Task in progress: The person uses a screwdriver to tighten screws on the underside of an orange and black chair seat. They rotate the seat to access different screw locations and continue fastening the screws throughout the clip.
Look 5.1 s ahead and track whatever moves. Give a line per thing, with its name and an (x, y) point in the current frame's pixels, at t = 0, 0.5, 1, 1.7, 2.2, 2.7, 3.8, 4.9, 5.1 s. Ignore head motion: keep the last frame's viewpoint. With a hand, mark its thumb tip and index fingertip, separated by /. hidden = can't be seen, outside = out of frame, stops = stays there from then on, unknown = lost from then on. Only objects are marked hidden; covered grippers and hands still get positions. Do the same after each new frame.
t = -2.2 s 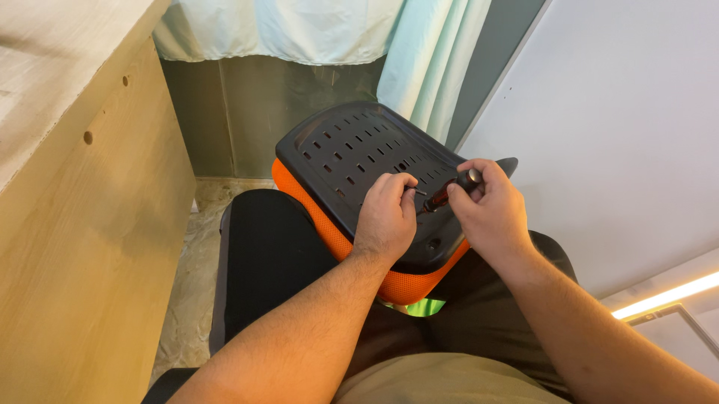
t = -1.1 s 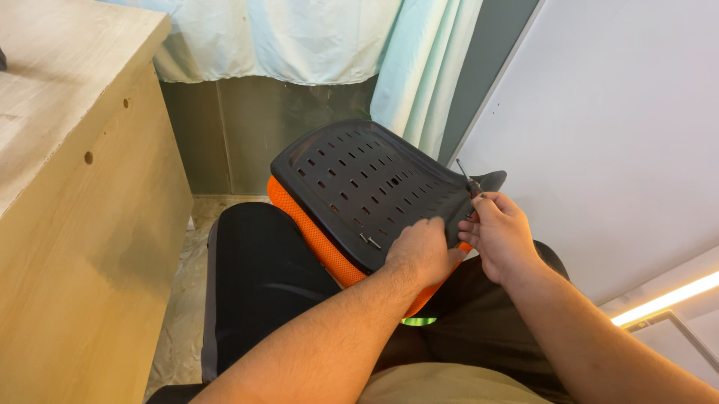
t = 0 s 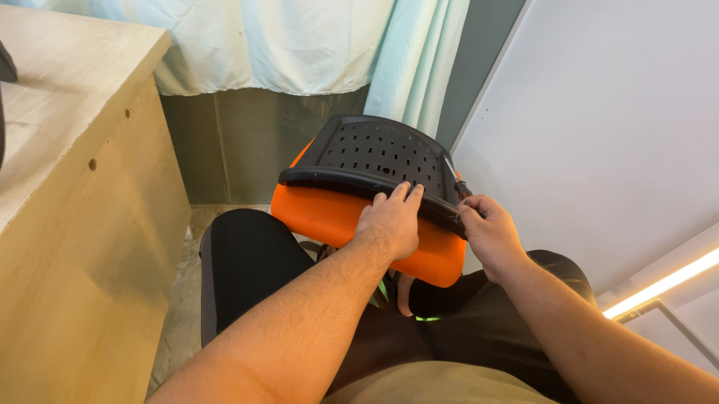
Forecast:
screwdriver with dark red handle: (463, 191) (470, 190) (442, 195) (419, 212) (403, 223) (422, 217) (405, 200) (407, 204) (409, 208)
left hand: (403, 234)/(415, 185) (413, 214)/(405, 185) (390, 213)/(375, 189) (368, 258)/(344, 239) (355, 252)/(347, 243) (409, 219)/(419, 175) (403, 211)/(402, 200) (404, 215)/(402, 200) (406, 220)/(403, 206)
right hand: (462, 206)/(456, 212) (472, 204)/(465, 206) (451, 210)/(445, 213) (429, 223)/(423, 227) (414, 230)/(409, 235) (418, 225)/(415, 224) (414, 263)/(411, 263) (413, 266)/(408, 262) (412, 263)/(404, 259)

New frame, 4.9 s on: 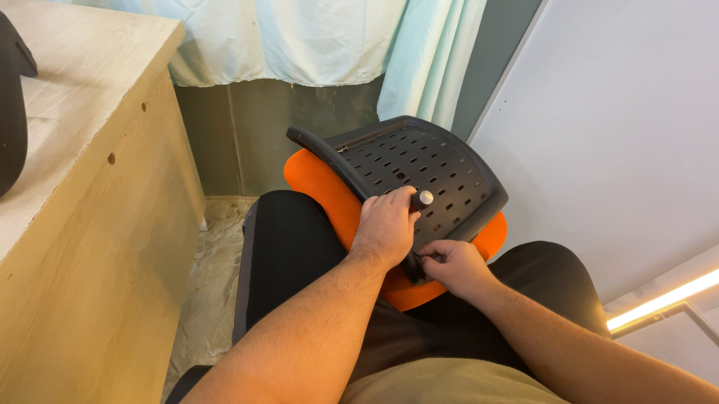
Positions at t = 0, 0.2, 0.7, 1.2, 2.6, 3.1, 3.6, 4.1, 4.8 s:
screwdriver with dark red handle: (419, 201) (421, 205) (422, 206) (422, 209) (412, 198) (423, 210) (444, 222) (474, 220) (476, 220)
left hand: (417, 212)/(415, 197) (418, 216)/(415, 203) (419, 217)/(416, 206) (421, 218)/(418, 204) (413, 211)/(403, 195) (417, 222)/(414, 207) (425, 234)/(429, 218) (412, 263)/(411, 266) (411, 256)/(410, 261)
right hand: (425, 262)/(420, 259) (424, 259)/(417, 256) (419, 262)/(420, 262) (418, 262)/(423, 265) (423, 256)/(432, 268) (426, 252)/(433, 265) (437, 237)/(436, 213) (484, 212)/(490, 201) (477, 211)/(500, 188)

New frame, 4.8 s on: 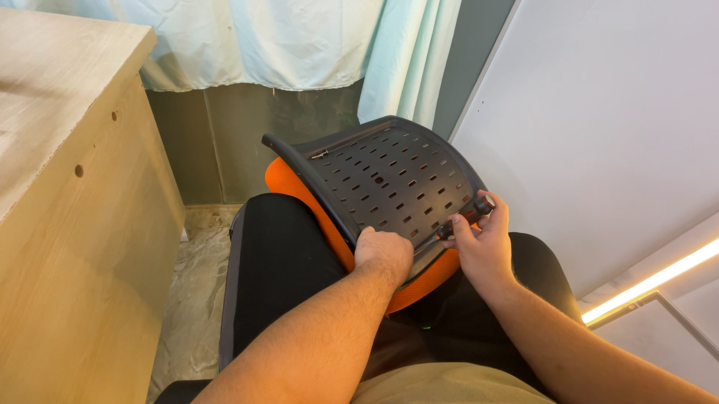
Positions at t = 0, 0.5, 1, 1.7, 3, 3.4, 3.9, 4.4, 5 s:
screwdriver with dark red handle: (456, 224) (438, 217) stops
left hand: (393, 263)/(393, 268) (393, 268)/(392, 275) (426, 252)/(416, 239) (435, 244)/(424, 221) (427, 237)/(425, 227) (432, 242)/(423, 226) (429, 234)/(424, 223) (434, 241)/(423, 226) (434, 242)/(429, 227)
right hand: (457, 216)/(479, 192) (451, 204)/(451, 171) (447, 203)/(448, 178) (460, 183)/(448, 182) (462, 188)/(439, 186) (455, 183)/(438, 185) (456, 187)/(442, 184) (452, 186)/(448, 183) (461, 188)/(444, 184)

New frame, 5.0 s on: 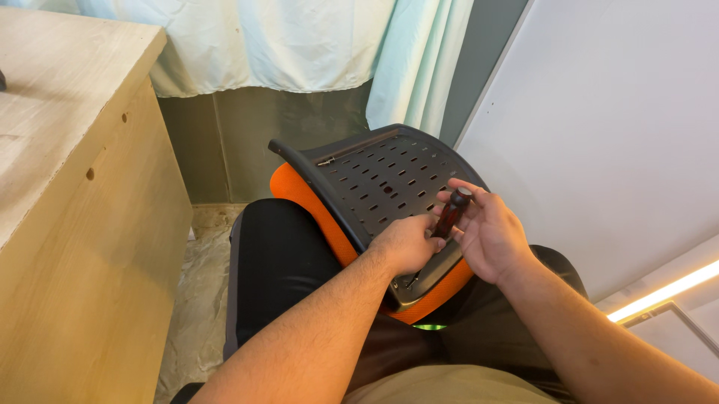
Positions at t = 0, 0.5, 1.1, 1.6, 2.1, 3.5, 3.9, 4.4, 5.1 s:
right hand: (474, 192)/(457, 187) (474, 188)/(463, 188) (474, 194)/(458, 188) (471, 193)/(460, 192) (469, 191)/(457, 193) (463, 195)/(453, 193) (464, 199)/(450, 187) (446, 208)/(442, 195) (450, 213)/(442, 197)

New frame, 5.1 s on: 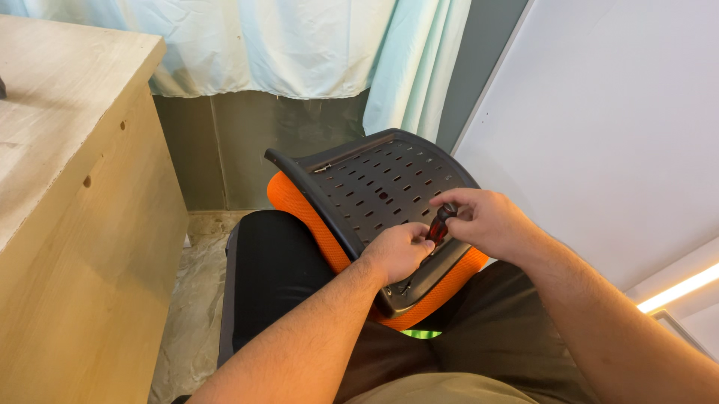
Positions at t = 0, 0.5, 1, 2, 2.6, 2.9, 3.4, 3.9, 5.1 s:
right hand: (445, 220)/(437, 204) (453, 208)/(444, 207) (456, 208)/(447, 212) (461, 207)/(443, 204) stops

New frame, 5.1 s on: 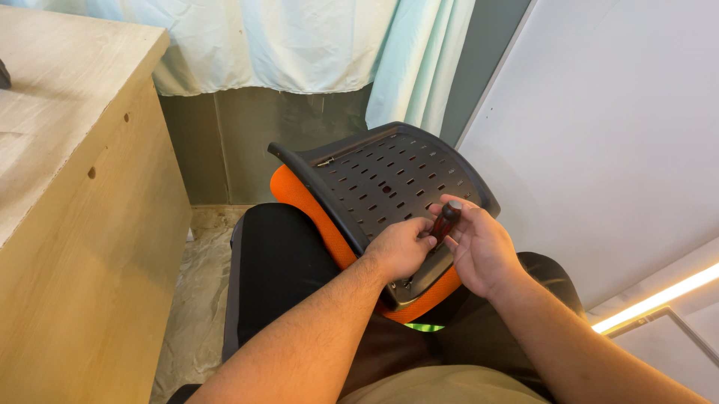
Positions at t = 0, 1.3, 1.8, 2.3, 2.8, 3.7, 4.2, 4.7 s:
right hand: (465, 207)/(448, 201) (456, 206)/(449, 198) (462, 207)/(447, 203) (458, 209)/(447, 204) (452, 207)/(449, 203) (448, 210)/(446, 204) (456, 209)/(444, 201) (448, 209)/(447, 202)

